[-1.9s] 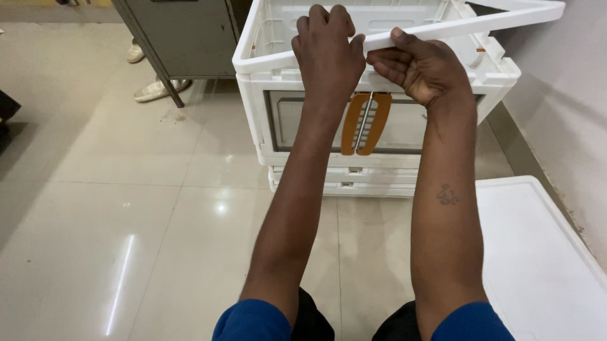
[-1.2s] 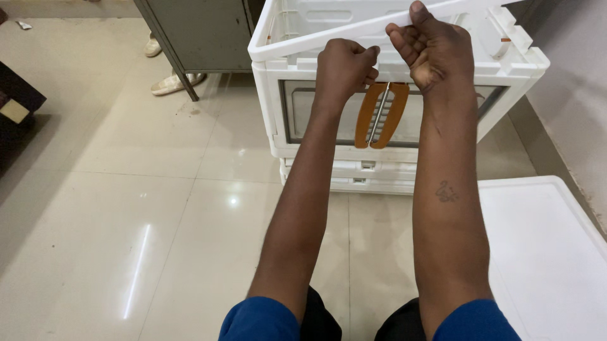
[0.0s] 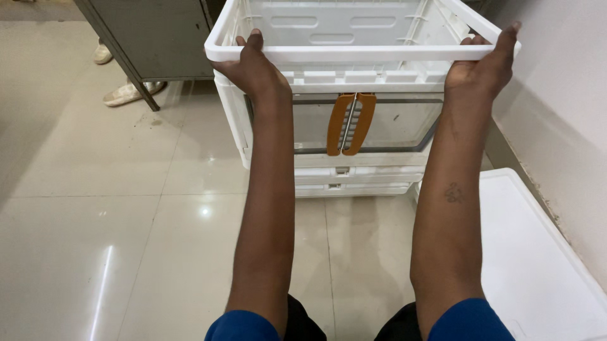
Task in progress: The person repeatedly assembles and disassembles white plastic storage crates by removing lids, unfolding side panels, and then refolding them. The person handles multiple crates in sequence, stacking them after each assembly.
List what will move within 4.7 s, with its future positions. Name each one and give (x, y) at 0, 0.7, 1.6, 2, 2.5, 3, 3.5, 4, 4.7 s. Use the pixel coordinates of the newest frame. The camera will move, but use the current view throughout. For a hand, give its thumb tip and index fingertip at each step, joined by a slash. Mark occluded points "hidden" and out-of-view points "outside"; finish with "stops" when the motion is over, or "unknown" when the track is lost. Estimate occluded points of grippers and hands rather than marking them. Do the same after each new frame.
white rectangular plastic rim frame: (356, 19) (358, 20) (365, 21) (442, 24) outside outside (603, 260) (531, 268) (501, 268)
left hand: (258, 37)/(216, 40) (259, 45)/(208, 41) (258, 41)/(204, 17) (304, 37)/outside (482, 86)/(455, 37) (571, 207)/(569, 197) (498, 237)/(496, 230) (463, 255)/(462, 251) (447, 263)/(439, 262)
right hand: (513, 30)/(497, 33) (494, 45)/(501, 33) (507, 34)/(513, 19) (502, 39)/(501, 20) outside outside (546, 295)/(556, 290) (498, 306)/(504, 304) (474, 302)/(460, 299)

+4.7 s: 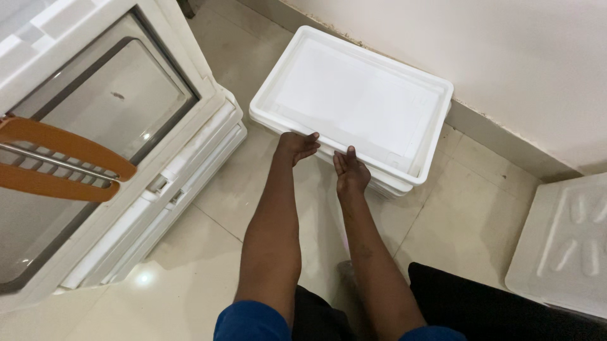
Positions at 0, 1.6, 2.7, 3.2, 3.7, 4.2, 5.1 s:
white rectangular plastic rim frame: (353, 102) (338, 115) stops
white folding crate with orange handles: (71, 133) (71, 133) outside outside outside outside (11, 84)
left hand: (318, 135)/(314, 139) outside outside outside outside outside outside

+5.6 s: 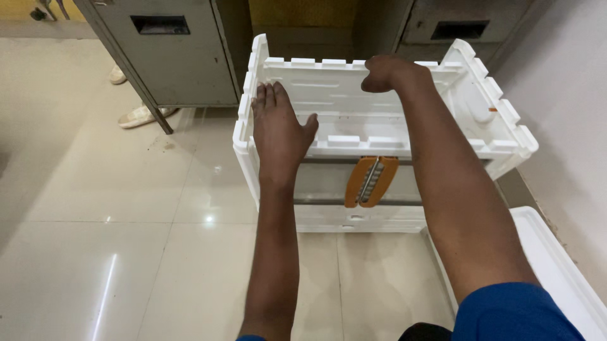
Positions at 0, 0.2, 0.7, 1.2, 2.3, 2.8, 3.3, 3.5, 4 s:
white folding crate with orange handles: (375, 137) (369, 128) (367, 135) (350, 139) (343, 150) (344, 148) (340, 145) stops
left hand: (313, 116)/(276, 84) (299, 104)/(285, 75) (293, 100)/(285, 78) (265, 92)/(260, 65) (271, 104)/(266, 119) (269, 128)/(268, 131) (273, 160)/(268, 157) (272, 162)/(268, 158) (278, 155)/(273, 153)
right hand: (371, 87)/(373, 71) (366, 81)/(368, 69) (371, 128)/(358, 110) (382, 108)/(379, 76) (451, 107)/(469, 108) (404, 135)/(417, 140) (400, 163)/(417, 158) (399, 160)/(417, 159) (403, 150)/(420, 153)

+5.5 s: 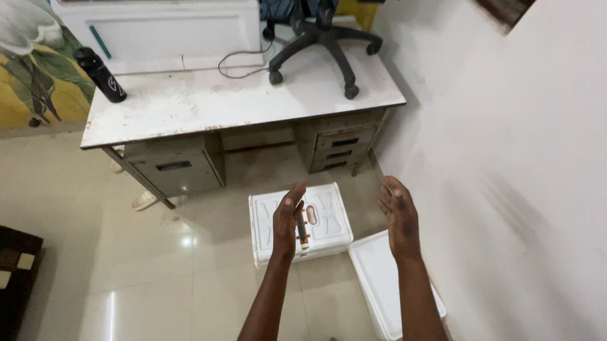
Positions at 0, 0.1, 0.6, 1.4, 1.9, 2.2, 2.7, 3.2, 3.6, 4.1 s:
left hand: (286, 200)/(297, 185) (288, 196)/(302, 180) (351, 242)/(376, 226) outside outside outside outside outside outside outside
right hand: (400, 192)/(391, 178) (416, 195)/(402, 180) (555, 336)/(523, 290) unknown

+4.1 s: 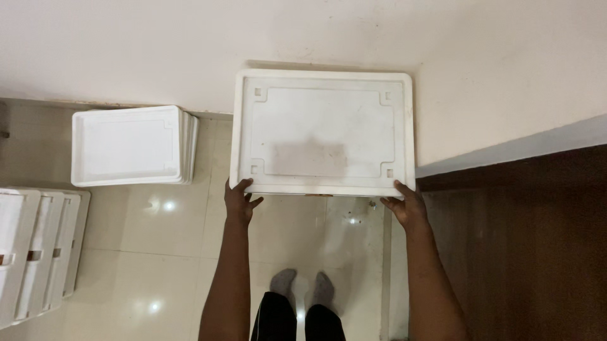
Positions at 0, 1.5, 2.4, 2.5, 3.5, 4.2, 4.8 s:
white folding crate with orange handles: (322, 142) outside outside outside outside outside outside
white plastic crate lid: (322, 132) hidden outside outside outside outside hidden
left hand: (251, 183)/(236, 174) outside outside outside outside outside outside
right hand: (395, 183)/(399, 178) outside/(211, 271) outside outside outside outside unknown

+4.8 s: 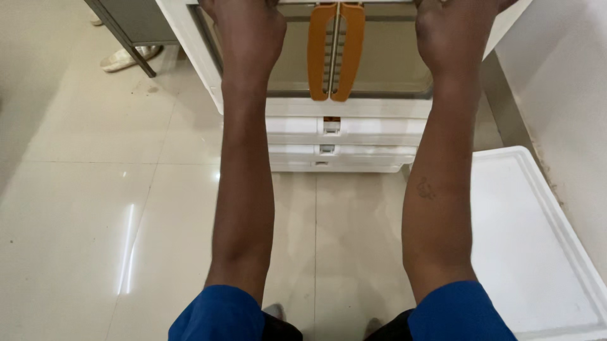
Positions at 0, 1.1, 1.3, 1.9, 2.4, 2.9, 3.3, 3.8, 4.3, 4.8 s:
left hand: (272, 3)/outside outside outside outside outside outside outside outside outside outside

